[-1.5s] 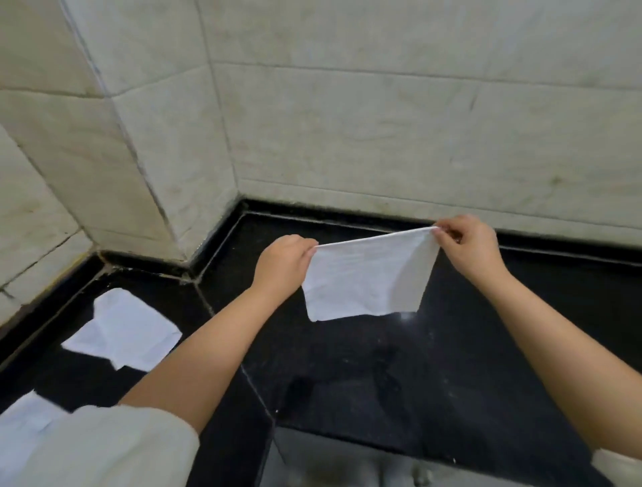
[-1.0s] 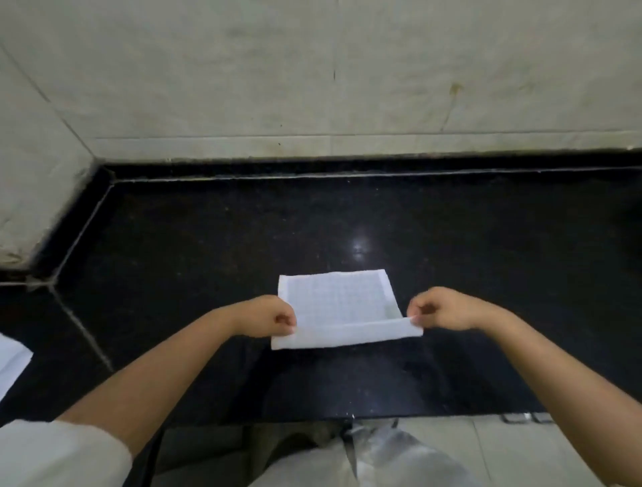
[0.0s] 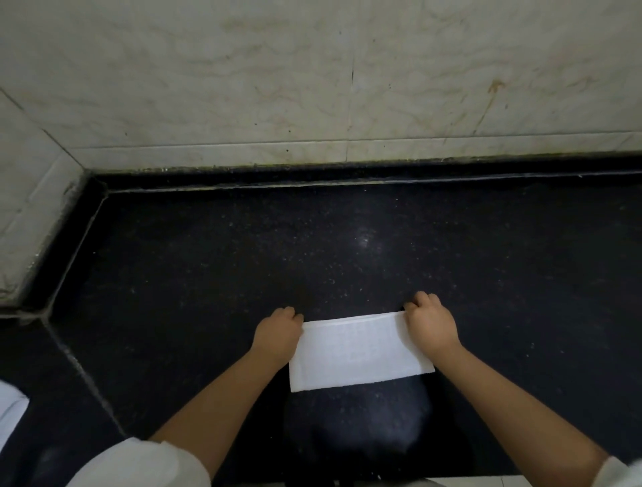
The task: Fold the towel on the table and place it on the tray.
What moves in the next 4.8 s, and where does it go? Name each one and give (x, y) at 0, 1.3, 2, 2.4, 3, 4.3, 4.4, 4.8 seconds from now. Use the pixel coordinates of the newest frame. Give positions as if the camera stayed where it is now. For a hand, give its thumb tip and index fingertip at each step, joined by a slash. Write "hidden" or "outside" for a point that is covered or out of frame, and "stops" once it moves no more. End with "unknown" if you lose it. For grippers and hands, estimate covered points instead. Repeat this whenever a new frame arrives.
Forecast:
white square towel: (357, 351) (354, 334) (354, 333) (333, 334) (316, 328) (582, 476) outside outside
left hand: (297, 330)/(296, 317) (295, 352)/(292, 340) (307, 344)/(296, 309) (300, 340)/(288, 306) (247, 365)/(238, 335) (550, 457)/(538, 445) outside outside
right hand: (413, 313)/(408, 303) (431, 370)/(430, 353) (417, 358)/(416, 362) (363, 322)/(368, 334) (284, 361)/(288, 336) outside/(610, 471) outside outside

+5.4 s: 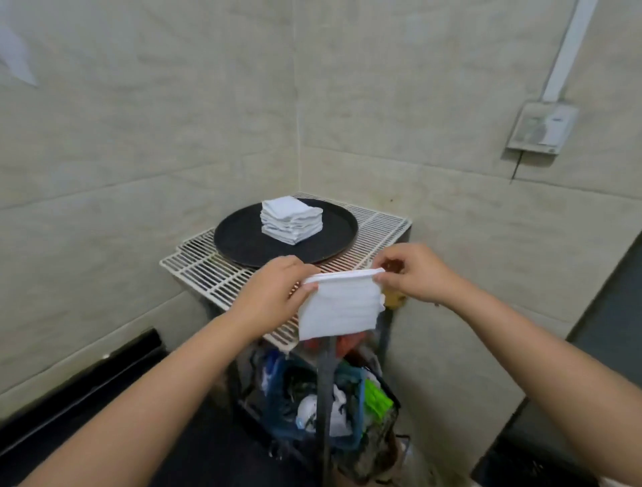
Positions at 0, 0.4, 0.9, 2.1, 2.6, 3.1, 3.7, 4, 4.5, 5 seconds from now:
white square towel: (340, 303) (309, 186) (294, 196) hidden hidden hidden hidden hidden hidden hidden
left hand: (325, 283)/(320, 276) (291, 171)/(289, 167) (290, 205)/(284, 198) unknown
right hand: (375, 276)/(368, 272) (330, 169)/(331, 166) (315, 199)/(311, 203) outside unknown

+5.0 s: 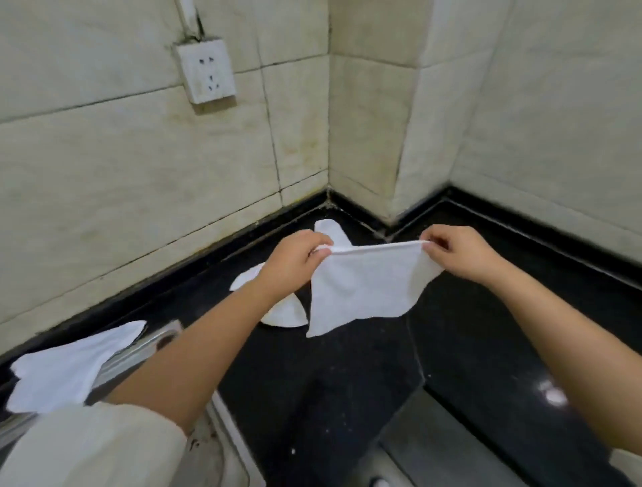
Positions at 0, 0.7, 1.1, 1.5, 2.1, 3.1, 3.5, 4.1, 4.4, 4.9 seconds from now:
white square towel: (366, 283) outside outside (638, 466) outside outside outside (640, 420) (640, 419) outside
left hand: (325, 242)/(330, 240) (634, 397)/outside (598, 420)/(593, 427) (590, 384)/(581, 382) (543, 415)/(564, 398) (560, 394)/(570, 387) (602, 380)/(604, 354) (547, 413)/(560, 403) (523, 395)/(552, 396) (601, 385)/(601, 355)
right hand: (425, 245)/(417, 248) outside outside outside outside outside outside outside outside outside

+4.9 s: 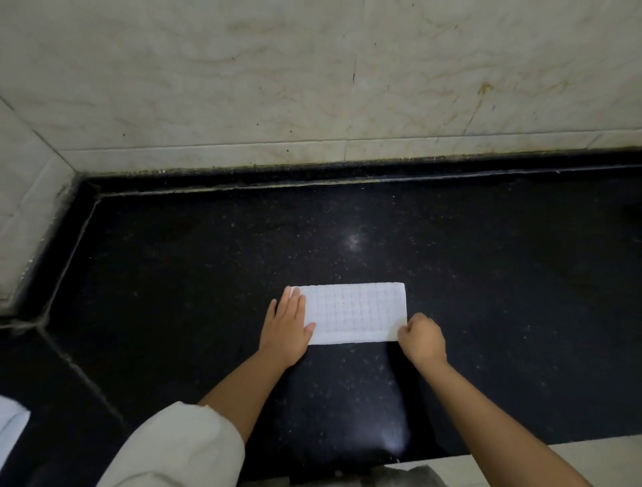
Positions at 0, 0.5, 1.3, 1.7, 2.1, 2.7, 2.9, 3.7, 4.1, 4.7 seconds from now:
white square towel: (351, 313) (313, 300) (310, 310) (336, 318) (636, 431) outside outside outside outside outside
left hand: (311, 316)/(300, 285) (258, 331)/(249, 299) (308, 363)/(307, 346) (315, 352)/(318, 348) (588, 403)/(584, 397) outside outside outside outside outside
right hand: (408, 327)/(404, 335) (302, 315)/(303, 321) (349, 370)/(335, 359) (361, 337)/(350, 335) outside/(637, 420) outside outside outside outside outside

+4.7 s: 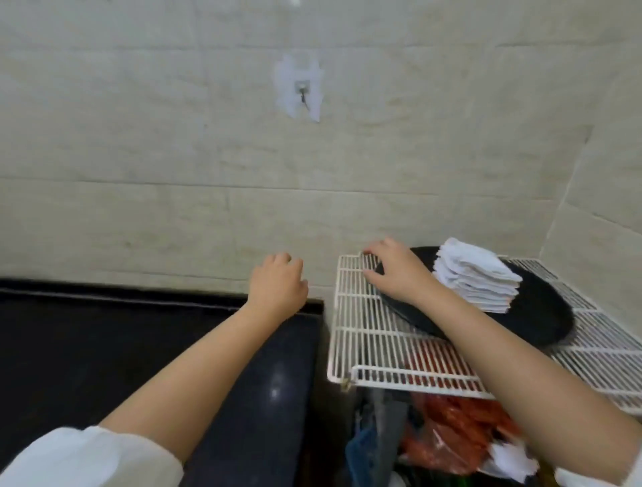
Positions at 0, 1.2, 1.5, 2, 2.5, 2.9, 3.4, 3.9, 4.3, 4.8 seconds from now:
right hand: (361, 268)/(361, 249) outside outside outside outside outside outside outside outside outside

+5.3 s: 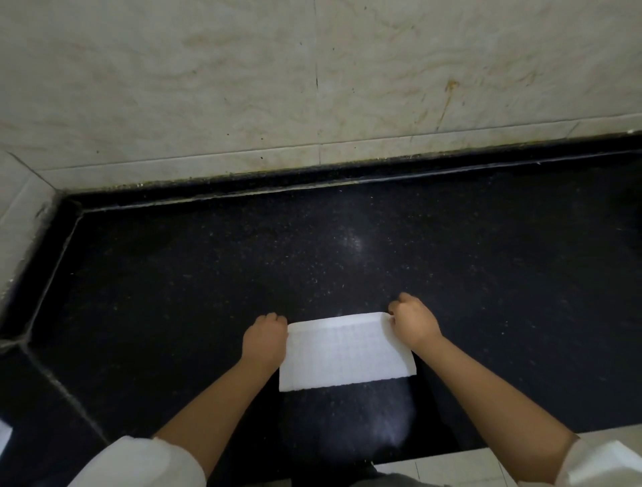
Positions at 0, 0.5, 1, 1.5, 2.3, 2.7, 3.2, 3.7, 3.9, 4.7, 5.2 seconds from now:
white square towel: (344, 352) (329, 274) (334, 324) (331, 320) (291, 327) (289, 330) (307, 340) (610, 462) outside outside outside
left hand: (281, 325)/(282, 320) (257, 304)/(265, 297) (288, 327)/(288, 308) (300, 327)/(288, 298) (217, 373)/(208, 344) (268, 383)/(281, 380) (293, 370)/(293, 359) (563, 404)/(568, 389) outside outside outside
right hand: (401, 315)/(395, 316) (411, 297)/(396, 288) (398, 333)/(411, 330) (393, 332)/(398, 325) (281, 360)/(274, 346) (346, 401)/(324, 374) (330, 359)/(317, 352) outside outside outside outside

